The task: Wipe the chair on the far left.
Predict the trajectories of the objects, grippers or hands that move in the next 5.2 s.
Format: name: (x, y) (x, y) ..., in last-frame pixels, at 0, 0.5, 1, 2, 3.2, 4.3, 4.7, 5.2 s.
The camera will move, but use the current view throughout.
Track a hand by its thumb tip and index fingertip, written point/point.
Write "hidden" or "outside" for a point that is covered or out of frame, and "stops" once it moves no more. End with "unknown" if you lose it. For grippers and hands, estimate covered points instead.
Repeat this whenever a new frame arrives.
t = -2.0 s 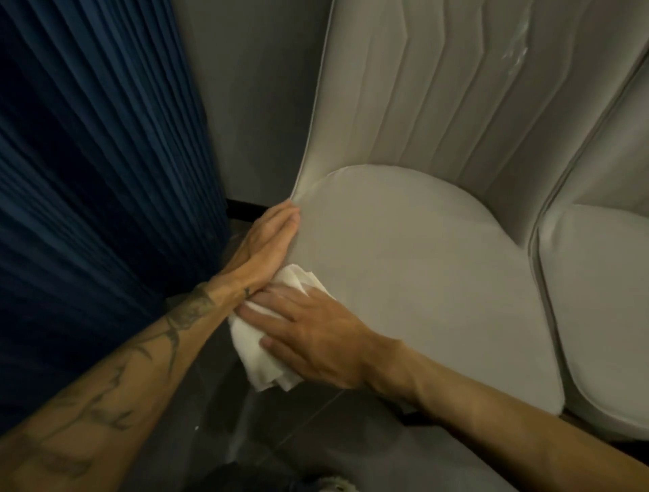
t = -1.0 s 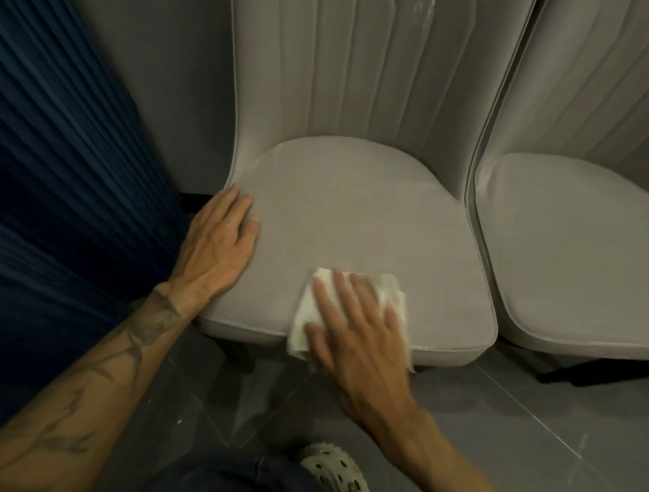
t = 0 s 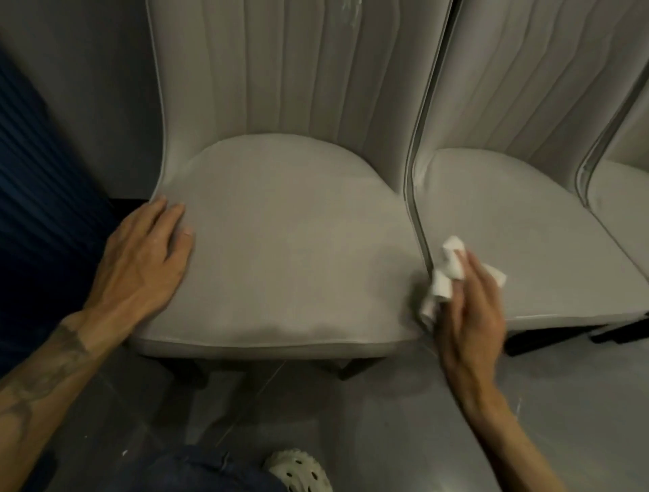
white cleaning rag: (454, 282) (384, 165) (394, 60) outside outside (340, 61) (335, 61) (321, 80)
left hand: (190, 227)/(177, 204) (195, 145)/(185, 130) (196, 16)/outside outside stops
right hand: (457, 280)/(458, 253) (360, 155)/(377, 125) (366, 53)/outside outside outside (322, 64)/(342, 23) (314, 65)/(327, 20) (300, 90)/(308, 42)

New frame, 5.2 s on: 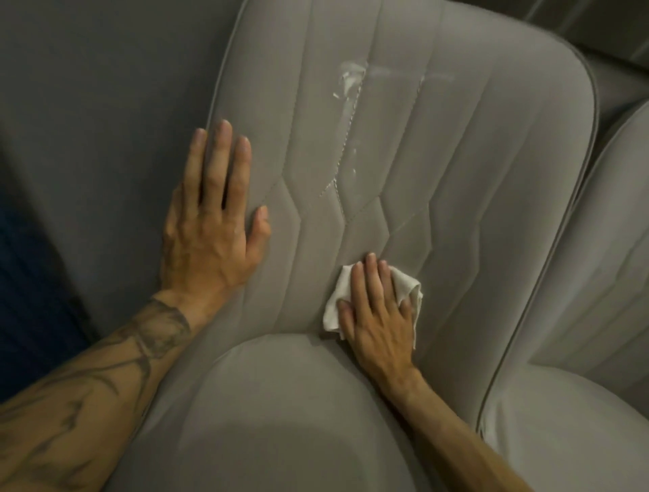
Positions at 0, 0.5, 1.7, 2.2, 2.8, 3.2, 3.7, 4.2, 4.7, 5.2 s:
white cleaning rag: (373, 301) (411, 230) (425, 106) (375, 123) (384, 59) (363, 87) (313, 65) (347, 159) (307, 172) (295, 87)
left hand: (253, 204)/(229, 139) (257, 204)/(233, 139) (255, 204)/(232, 140) (256, 203)/(231, 140) (254, 203)/(230, 139) (253, 202)/(231, 139) (237, 197)/(220, 139) (226, 192)/(204, 135) (228, 195)/(206, 137) (226, 205)/(213, 143)
right hand: (345, 303)/(364, 264) (375, 228)/(399, 184) (388, 98)/(421, 40) (340, 134)/(352, 71) (349, 52)/outside (328, 80)/(351, 17) (281, 57)/outside (313, 166)/(333, 113) (278, 171)/(293, 121) (259, 76)/(285, 23)

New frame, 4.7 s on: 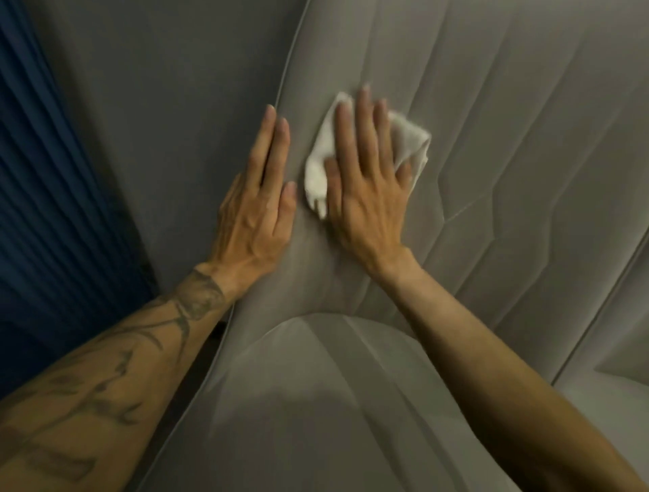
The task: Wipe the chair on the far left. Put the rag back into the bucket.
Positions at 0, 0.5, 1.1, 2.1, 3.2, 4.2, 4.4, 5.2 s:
white cleaning rag: (365, 154) (360, 67) (310, 157) (237, 387) hidden hidden hidden hidden
left hand: (289, 177)/(272, 120) (286, 186)/(277, 126) (286, 256)/(263, 200) (180, 487)/(175, 419) unknown
right hand: (336, 153)/(355, 102) (326, 58)/(355, 0) (280, 163)/(287, 105) (210, 395)/(200, 346) unknown

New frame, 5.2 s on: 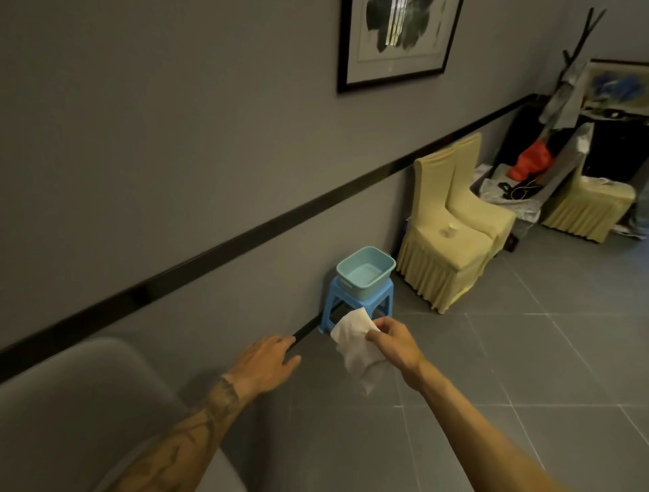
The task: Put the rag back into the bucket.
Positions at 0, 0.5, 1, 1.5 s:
white cleaning rag: (360, 347) (386, 243) (370, 220) (360, 256)
left hand: (299, 354)/(291, 334) (352, 249)/(344, 243) (347, 229)/(338, 227) (348, 260)/(341, 261)
right hand: (368, 336)/(367, 333) (391, 237)/(390, 235) (373, 216)/(372, 215) (360, 253)/(359, 252)

